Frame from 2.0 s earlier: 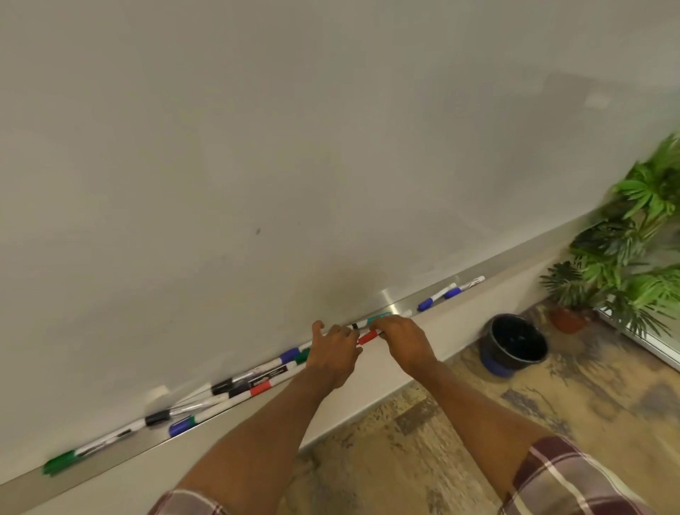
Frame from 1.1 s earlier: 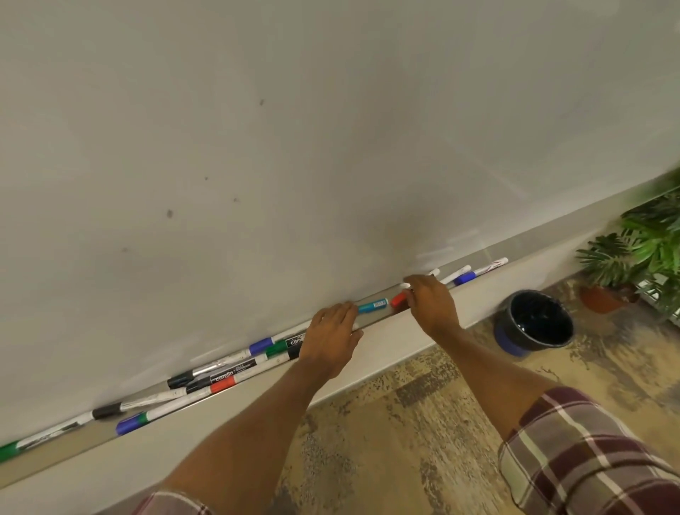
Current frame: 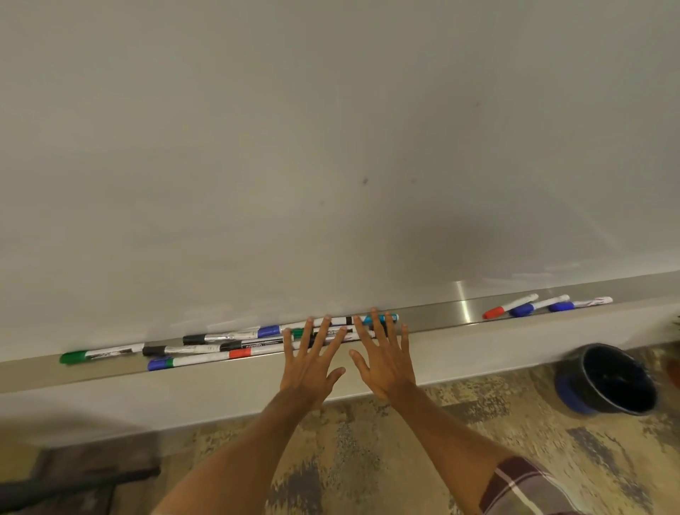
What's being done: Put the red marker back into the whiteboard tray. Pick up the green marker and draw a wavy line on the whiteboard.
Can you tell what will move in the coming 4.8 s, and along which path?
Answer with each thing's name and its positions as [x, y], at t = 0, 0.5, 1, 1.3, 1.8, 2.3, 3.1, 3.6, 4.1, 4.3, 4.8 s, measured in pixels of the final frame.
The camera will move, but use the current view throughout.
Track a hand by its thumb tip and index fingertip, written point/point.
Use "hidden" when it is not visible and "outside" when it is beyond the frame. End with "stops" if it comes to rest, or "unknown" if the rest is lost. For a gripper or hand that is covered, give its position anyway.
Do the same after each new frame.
green marker with black label: [102, 353] [102, 353] [102, 353] [102, 353] [102, 353] [90, 377] [144, 361] [191, 312] [96, 62] outside outside
green marker cap: [73, 358] [73, 358] [73, 358] [73, 358] [73, 358] [66, 379] [114, 364] [159, 324] [67, 98] outside outside
left hand: [345, 373]/[337, 329] [259, 372]/[252, 335] [136, 390]/[138, 369] [34, 411]/[54, 362] [12, 401]/[13, 363] [33, 392]/[41, 364] [84, 373]/[99, 361] [137, 351]/[133, 317] [11, 104]/outside outside unknown
right hand: [353, 346]/[363, 320] [262, 365]/[280, 338] [127, 391]/[157, 354] [74, 393]/[111, 370] [41, 407]/[74, 377] [71, 384]/[63, 367] [97, 375]/[102, 361] [164, 324]/[156, 307] [3, 52]/[6, 1] outside unknown

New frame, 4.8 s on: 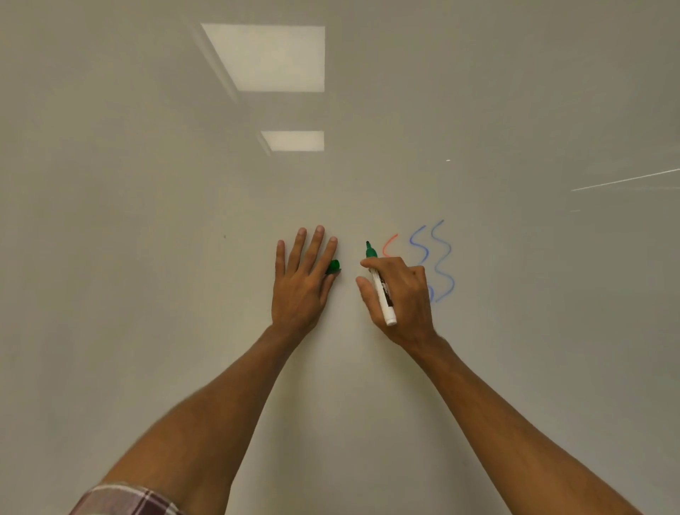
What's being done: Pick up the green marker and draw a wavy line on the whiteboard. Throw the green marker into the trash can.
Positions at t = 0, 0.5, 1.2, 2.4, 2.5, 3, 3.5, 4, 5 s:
green marker with black label: [380, 286] [373, 284] [387, 355] [355, 435] [353, 438] [366, 481] outside outside outside
green marker cap: [333, 267] [333, 264] [334, 266] [313, 423] [313, 429] [336, 481] outside outside outside
left hand: [335, 270]/[329, 236] [334, 266]/[326, 235] [333, 269]/[328, 240] [309, 432]/[312, 393] [307, 439]/[314, 399] [312, 514]/[323, 472] outside outside outside
right hand: [357, 276]/[364, 261] [364, 272]/[367, 257] [382, 339]/[378, 334] [349, 446]/[343, 426] [348, 448]/[342, 430] [355, 494]/[346, 481] outside outside outside

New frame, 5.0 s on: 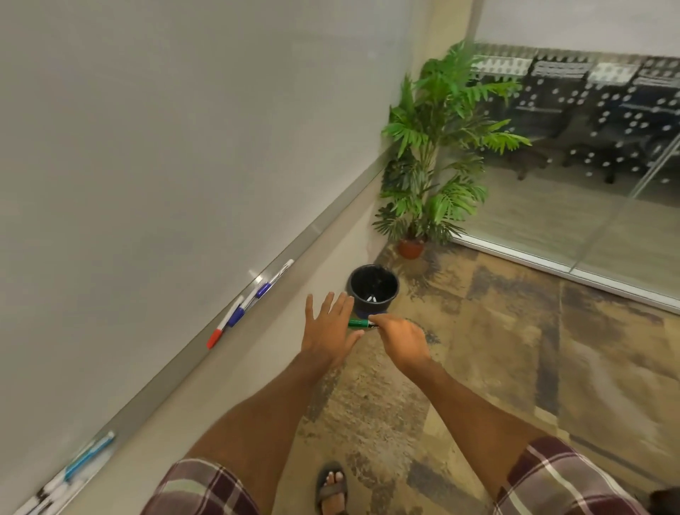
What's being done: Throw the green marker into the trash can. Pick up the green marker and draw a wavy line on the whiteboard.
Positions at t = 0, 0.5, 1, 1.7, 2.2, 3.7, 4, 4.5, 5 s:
green marker with black label: [379, 324] [397, 249] [408, 216] [389, 235] [386, 236] hidden hidden hidden hidden
green marker cap: [358, 323] [379, 248] [395, 217] [381, 239] [381, 239] hidden hidden hidden hidden
left hand: [362, 326]/[350, 294] [380, 254]/[374, 232] [391, 229]/[383, 211] [384, 245]/[372, 233] [382, 240]/[370, 229] [335, 243]/[311, 232] [316, 275]/[271, 283] [211, 433]/[136, 460] outside
right hand: [379, 329]/[368, 314] [394, 260]/[390, 252] [407, 222]/[400, 216] [392, 235]/[384, 234] [395, 235]/[389, 232] [344, 226]/[326, 225] [317, 260]/[289, 259] [219, 404]/[175, 395] outside

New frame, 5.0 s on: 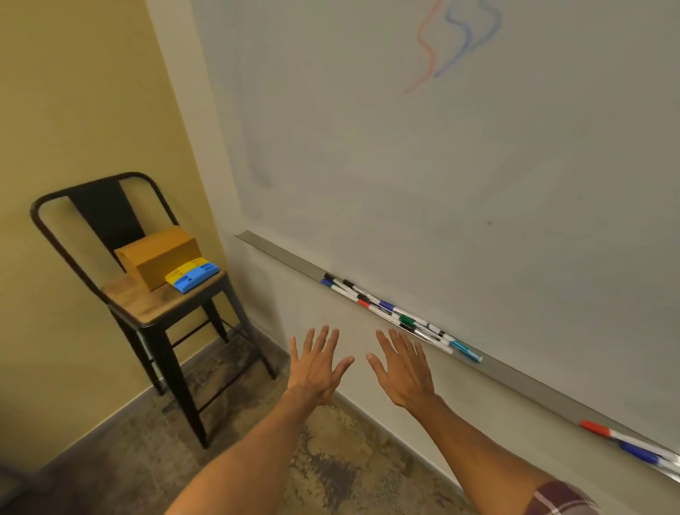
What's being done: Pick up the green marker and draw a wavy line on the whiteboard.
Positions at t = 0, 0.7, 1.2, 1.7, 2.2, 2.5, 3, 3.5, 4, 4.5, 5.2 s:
green marker with blue cap: [339, 291] [339, 291] [339, 291] [339, 291] [339, 291] [332, 293] [333, 289] [354, 292] [367, 296] [398, 288] [400, 87]
blue marker cap: [326, 282] [326, 282] [326, 282] [326, 282] [326, 282] [321, 286] [324, 281] [342, 283] [353, 287] [366, 268] [370, 67]
left hand: [352, 355]/[337, 324] [320, 287]/[310, 271] [319, 270]/[319, 264] [309, 273]/[321, 267] [312, 282]/[319, 271] [311, 284]/[318, 272] [315, 272]/[325, 273] [337, 276]/[343, 279] [351, 282]/[358, 281] [357, 270]/[363, 256] [361, 69]/[367, 36]
right hand: [372, 355]/[380, 327] [328, 285]/[338, 277] [328, 284]/[340, 282] [324, 291]/[338, 303] [326, 291]/[331, 279] [326, 285]/[331, 280] [319, 280]/[327, 274] [338, 276]/[343, 277] [341, 271]/[354, 279] [382, 279]/[386, 270] [383, 83]/[387, 63]

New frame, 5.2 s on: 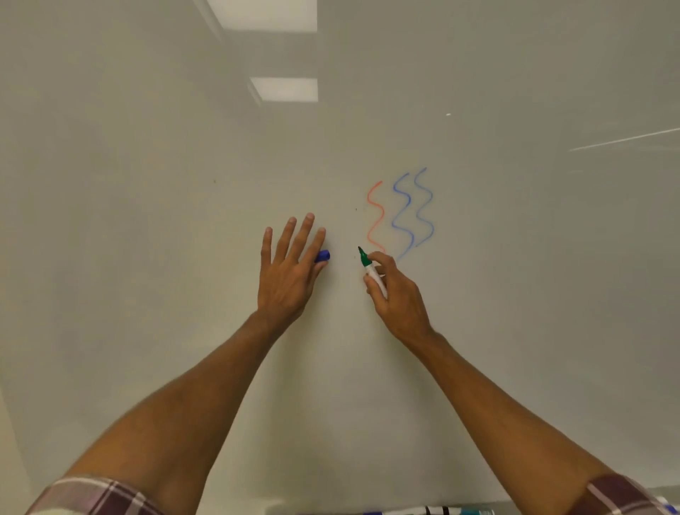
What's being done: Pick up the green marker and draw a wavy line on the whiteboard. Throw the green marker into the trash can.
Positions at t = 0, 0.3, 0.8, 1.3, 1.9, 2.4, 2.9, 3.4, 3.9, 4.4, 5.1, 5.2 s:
green marker with blue cap: [374, 274] [356, 241] [370, 220] [368, 243] [369, 306] [371, 326] [381, 384] [412, 438] [500, 514] outside outside outside
blue marker cap: [323, 256] [318, 221] [322, 221] [320, 222] [319, 222] [325, 293] [338, 377] [378, 429] [466, 499] outside outside outside
left hand: [324, 260]/[317, 230] [317, 224]/[311, 193] [322, 224]/[315, 193] [320, 224]/[312, 193] [317, 225]/[312, 197] [322, 296]/[320, 266] [332, 381]/[336, 354] [365, 447]/[371, 410] outside/[445, 506] outside outside outside
right hand: [368, 275]/[367, 257] [360, 238]/[356, 218] [353, 204]/[363, 189] [353, 225]/[356, 220] [358, 286]/[359, 290] [374, 337]/[359, 309] [373, 388]/[369, 375] [397, 458]/[391, 436] outside/[474, 499] outside outside outside

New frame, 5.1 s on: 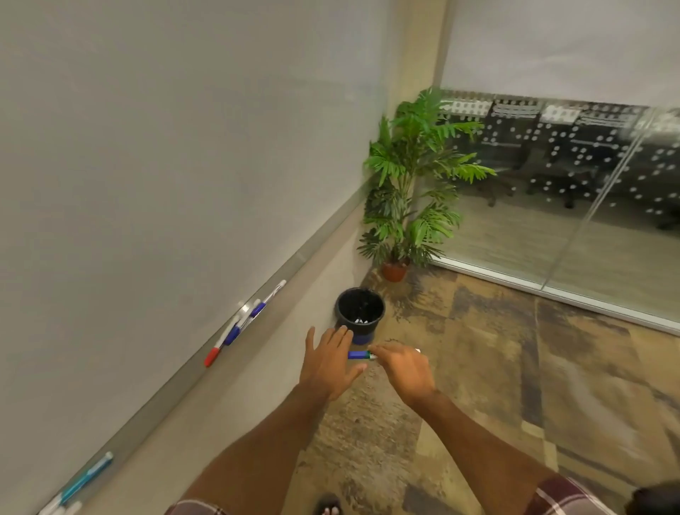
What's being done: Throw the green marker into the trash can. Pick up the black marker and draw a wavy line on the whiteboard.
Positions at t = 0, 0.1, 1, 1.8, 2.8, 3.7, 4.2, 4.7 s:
green marker with blue cap: [382, 355] [387, 341] [381, 251] [375, 257] hidden hidden hidden hidden
blue marker cap: [357, 355] [363, 341] [366, 253] [365, 260] hidden hidden hidden hidden
left hand: [364, 358]/[350, 327] [369, 341]/[355, 311] [371, 259]/[360, 239] [369, 266]/[358, 253] [370, 250]/[359, 235] [348, 235]/[316, 230] [308, 285]/[267, 284] [234, 403]/[166, 419]
right hand: [380, 366]/[369, 352] [384, 349]/[373, 335] [380, 257]/[375, 253] [376, 260]/[369, 257] [369, 245]/[366, 239] [345, 238]/[339, 226] [314, 277]/[291, 270] [241, 387]/[195, 374]

